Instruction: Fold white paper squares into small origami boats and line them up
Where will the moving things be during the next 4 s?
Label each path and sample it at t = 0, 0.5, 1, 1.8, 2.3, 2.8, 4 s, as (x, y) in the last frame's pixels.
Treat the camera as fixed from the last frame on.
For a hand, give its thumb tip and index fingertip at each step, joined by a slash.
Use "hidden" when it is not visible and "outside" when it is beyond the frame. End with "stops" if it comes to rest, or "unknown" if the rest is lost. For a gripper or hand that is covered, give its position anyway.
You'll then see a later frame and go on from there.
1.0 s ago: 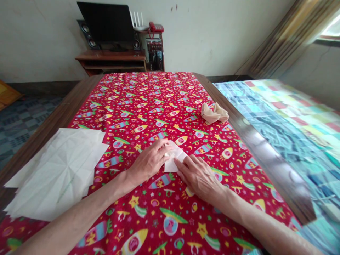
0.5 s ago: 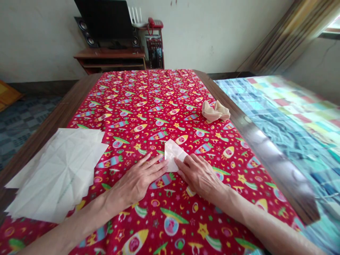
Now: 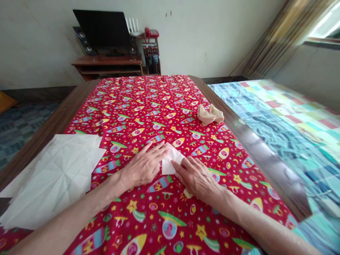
folded white paper square: (172, 159) (173, 159) (173, 159) (174, 162) (172, 159) (165, 151) (164, 152)
left hand: (159, 165)/(172, 154) (167, 167)/(177, 156) (165, 173)/(175, 162) (172, 165)/(177, 150) (167, 161)/(167, 143) (159, 155)/(159, 142) (151, 151)/(150, 152)
right hand: (176, 173)/(174, 167) (177, 173)/(175, 168) (180, 169)/(185, 170) (191, 167)/(194, 170) (183, 164)/(187, 165) (174, 145)/(175, 147) (175, 146)/(176, 148)

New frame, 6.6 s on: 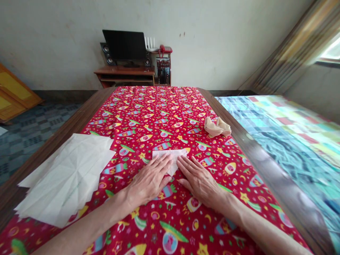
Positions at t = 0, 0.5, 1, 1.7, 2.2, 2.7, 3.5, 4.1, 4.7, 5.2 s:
folded white paper square: (171, 160) (170, 160) (171, 159) (172, 148) (172, 157) (169, 155) stops
left hand: (170, 177)/(175, 161) (154, 166)/(158, 161) (165, 159)/(162, 152) (159, 147)/(162, 150) (160, 163)/(163, 163) (157, 158)/(156, 161) (159, 159)/(169, 154) (172, 176)/(179, 159) (162, 174)/(168, 159) (169, 173)/(175, 159)
right hand: (180, 180)/(176, 162) (183, 170)/(180, 163) (183, 163)/(181, 164) (186, 148)/(182, 150) (187, 164)/(182, 163) (182, 157)/(183, 161) (182, 155)/(186, 161) (185, 156)/(182, 152) (188, 171)/(178, 164) (187, 170)/(177, 164)

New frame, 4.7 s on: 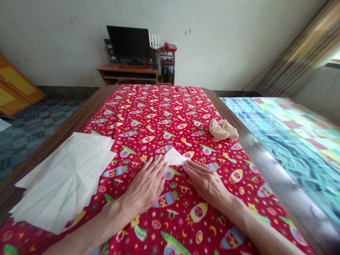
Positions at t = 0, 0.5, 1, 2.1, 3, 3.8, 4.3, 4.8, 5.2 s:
folded white paper square: (173, 158) (173, 157) (172, 158) (166, 154) (172, 163) (172, 168) stops
left hand: (165, 179)/(171, 163) (171, 178)/(179, 163) (156, 170)/(161, 156) unknown
right hand: (192, 177)/(182, 169) (191, 175)/(181, 169) (184, 172)/(179, 167) (176, 161)/(175, 161) (181, 162)/(176, 157) (181, 165)/(175, 161) (181, 165)/(175, 160) (180, 170)/(177, 170) (180, 172)/(177, 171)

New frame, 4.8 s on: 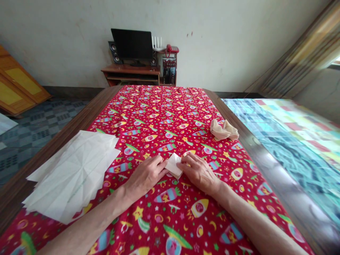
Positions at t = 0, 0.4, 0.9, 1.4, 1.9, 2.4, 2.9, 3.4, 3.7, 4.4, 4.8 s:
folded white paper square: (174, 166) (174, 165) (175, 165) (175, 165) (175, 166) (176, 165) (177, 165) (175, 165) (175, 165) (175, 167) (183, 158)
left hand: (168, 169)/(169, 163) (165, 174)/(167, 170) (167, 169)/(170, 167) (166, 163)/(164, 167) (168, 162)/(163, 167) (170, 170)/(179, 163) (165, 176)/(179, 166) (155, 178)/(170, 166) (154, 171)/(165, 165) (171, 161)/(167, 167) (173, 158)/(170, 146)
right hand: (182, 167)/(178, 168) (182, 169)/(178, 168) (184, 169)/(180, 169) (184, 161)/(186, 166) (181, 159)/(184, 163) (181, 160)/(185, 164) (189, 162)/(185, 159) (188, 181)/(182, 163) (189, 176)/(183, 163) (173, 177)/(175, 166) (186, 156)/(188, 162)

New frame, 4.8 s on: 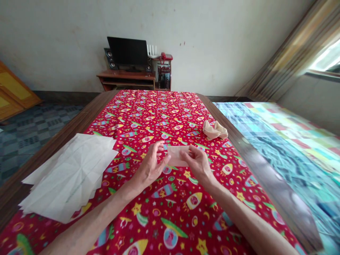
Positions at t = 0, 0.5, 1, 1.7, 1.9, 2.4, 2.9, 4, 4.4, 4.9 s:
folded white paper square: (178, 156) (170, 163) (169, 163) (168, 163) (167, 163) (167, 160) stops
left hand: (169, 156)/(166, 145) (164, 158)/(168, 149) (158, 168)/(166, 167) (163, 171)/(167, 168) (161, 170)/(165, 169) (163, 169)/(166, 166) (162, 165)/(161, 168) (161, 167)/(167, 159) (157, 173)/(169, 163) (155, 174)/(163, 166)
right hand: (180, 153)/(183, 159) (178, 161)/(179, 163) (178, 169)/(172, 170) (177, 173)/(172, 166) (174, 175)/(170, 168) (175, 169)/(170, 168) (170, 161)/(171, 163) (167, 157)/(173, 159) (170, 158)/(171, 161) (175, 169)/(168, 164)

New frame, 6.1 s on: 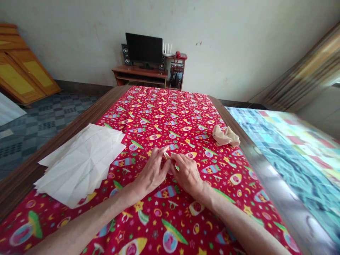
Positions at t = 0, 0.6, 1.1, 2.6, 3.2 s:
folded white paper square: (167, 156) (170, 159) (172, 160) (174, 167) (173, 167)
left hand: (169, 160)/(170, 145) (164, 157)/(173, 150) (167, 162)/(176, 157) (171, 165)/(170, 169) (170, 166)/(167, 169)
right hand: (172, 161)/(171, 163) (176, 159)/(177, 162) (178, 163)/(177, 162) (179, 166)/(181, 169) (179, 166)/(181, 169)

